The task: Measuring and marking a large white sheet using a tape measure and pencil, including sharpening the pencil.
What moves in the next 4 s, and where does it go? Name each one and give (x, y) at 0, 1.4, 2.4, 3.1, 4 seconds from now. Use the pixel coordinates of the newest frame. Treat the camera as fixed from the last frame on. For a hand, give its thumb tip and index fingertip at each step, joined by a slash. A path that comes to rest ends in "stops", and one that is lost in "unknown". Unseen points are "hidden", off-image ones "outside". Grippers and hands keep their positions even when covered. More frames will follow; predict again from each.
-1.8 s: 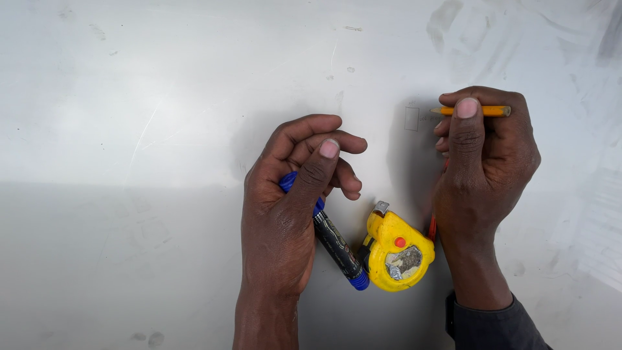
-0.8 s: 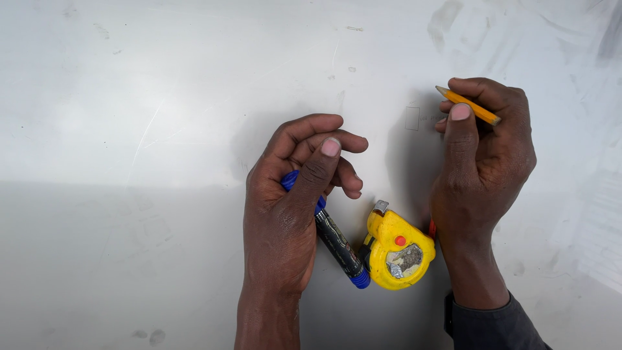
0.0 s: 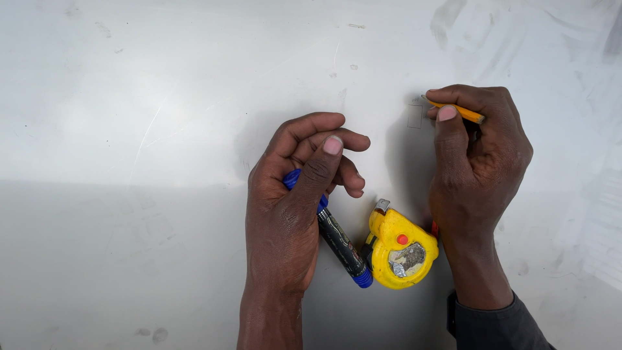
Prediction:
black marker with blue cap: (331, 230) (330, 231) (329, 230) (329, 228) (352, 216)
left hand: (331, 142)/(343, 127) (332, 140)/(344, 130) (331, 139)/(343, 129) (332, 140)/(342, 128) (376, 222)/(396, 199)
right hand: (451, 108)/(435, 100) (457, 102)/(440, 96) (461, 99)/(444, 102) (461, 98)/(445, 106) (364, 271)/(395, 195)

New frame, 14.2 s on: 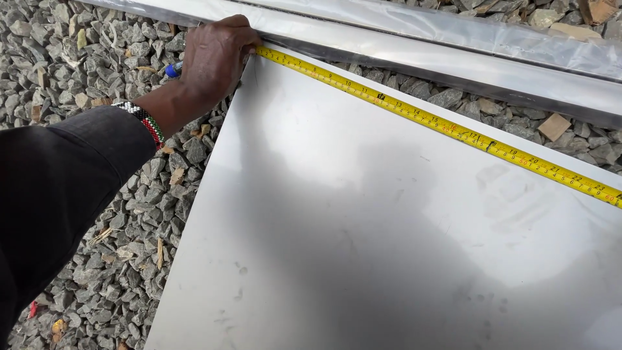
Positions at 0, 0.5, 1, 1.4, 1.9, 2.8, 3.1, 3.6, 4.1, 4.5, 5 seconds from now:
black marker with blue cap: (176, 71) (228, 54) (506, 171) (547, 191) (547, 199) (538, 197) (533, 197) (535, 196) (532, 196) (534, 197) (537, 198)
yellow tape measure with red strap: (437, 123) (432, 125) outside outside outside outside outside outside outside outside outside
left hand: (256, 36)/(259, 45) (244, 38)/(256, 33) (596, 175)/outside outside outside outside outside outside outside outside outside

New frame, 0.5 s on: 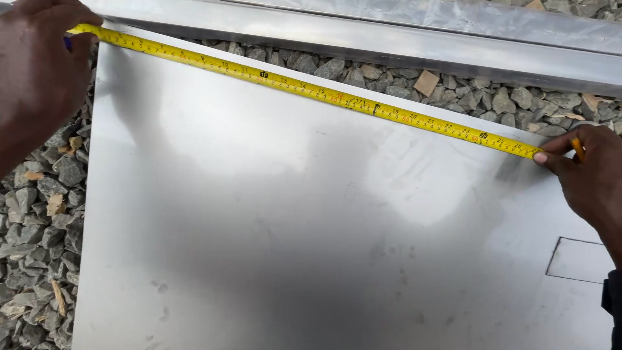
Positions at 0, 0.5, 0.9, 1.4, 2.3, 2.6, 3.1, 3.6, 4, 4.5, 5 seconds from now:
short orange pencil: (578, 148) (581, 140) (586, 141) outside (574, 162) (570, 162) (571, 163) (566, 162) (553, 204) (579, 163) (575, 165)
black marker with blue cap: (68, 44) (396, 129) (435, 140) (435, 148) (429, 148) stops
yellow tape measure with red strap: (326, 95) outside outside outside outside outside outside outside outside outside outside
left hand: (84, 22)/(100, 14) (467, 118)/(485, 127) (518, 129)/(523, 137) (505, 133)/(525, 139) (503, 133)/(525, 135) (508, 135)/(526, 133) (504, 131)/(523, 134) (503, 133)/(524, 132) (498, 135)/(528, 134) (507, 133)/(526, 137) (510, 129)/(525, 138)
right hand: (542, 151)/(550, 155) (549, 151)/(554, 153) (561, 152)/(566, 152) (619, 158)/(562, 175) (569, 152)/(555, 155) (563, 154)/(549, 156) (562, 157)/(551, 154) (555, 157)/(548, 153) (561, 211)/(549, 225) (573, 159)/(563, 156) (571, 159)/(563, 160)

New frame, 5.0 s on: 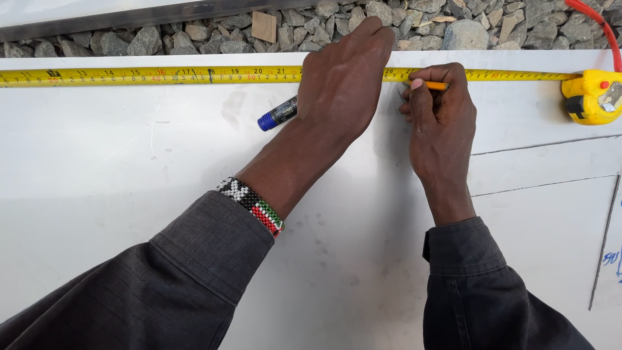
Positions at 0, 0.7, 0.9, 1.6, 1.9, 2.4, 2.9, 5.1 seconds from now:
short orange pencil: (429, 85) (429, 79) (427, 81) (442, 150) (467, 196) outside (614, 94) hidden
black marker with blue cap: (284, 113) (282, 114) (281, 113) (282, 112) (284, 114) (280, 110) (126, 169) outside
yellow tape measure with red strap: (594, 97) (598, 98) (589, 97) (603, 98) (608, 107) (611, 91) (593, 142) (266, 293)
left hand: (361, 62)/(375, 68) (356, 68)/(372, 70) (356, 68)/(372, 66) (356, 75)/(377, 70) (348, 78)/(375, 74) (346, 70)/(375, 67) (231, 116)/(237, 106) (51, 337)/(51, 307)
right hand: (421, 79)/(418, 82) (419, 80)/(412, 81) (418, 76)/(413, 79) (456, 160)/(444, 176) (479, 204)/(451, 207) (565, 99)/(616, 72) (548, 136)/(568, 106) unknown

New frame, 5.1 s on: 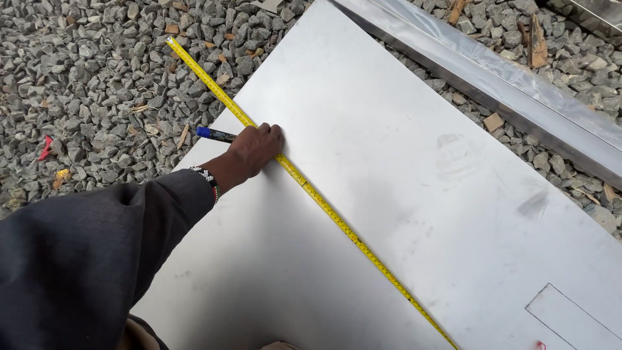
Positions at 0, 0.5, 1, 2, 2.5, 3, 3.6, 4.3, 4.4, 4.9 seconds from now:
black marker with blue cap: (221, 136) (186, 174) (105, 232) (61, 254) (51, 261) hidden hidden hidden hidden hidden
yellow tape measure with red strap: (355, 241) outside outside outside outside outside stops
left hand: (256, 156)/(271, 144) (234, 186)/(243, 182) (191, 253)/(185, 239) (164, 276)/(154, 258) (154, 280)/(149, 263) (135, 281)/(144, 274) (127, 283)/(136, 277) (114, 288)/(131, 281) stops

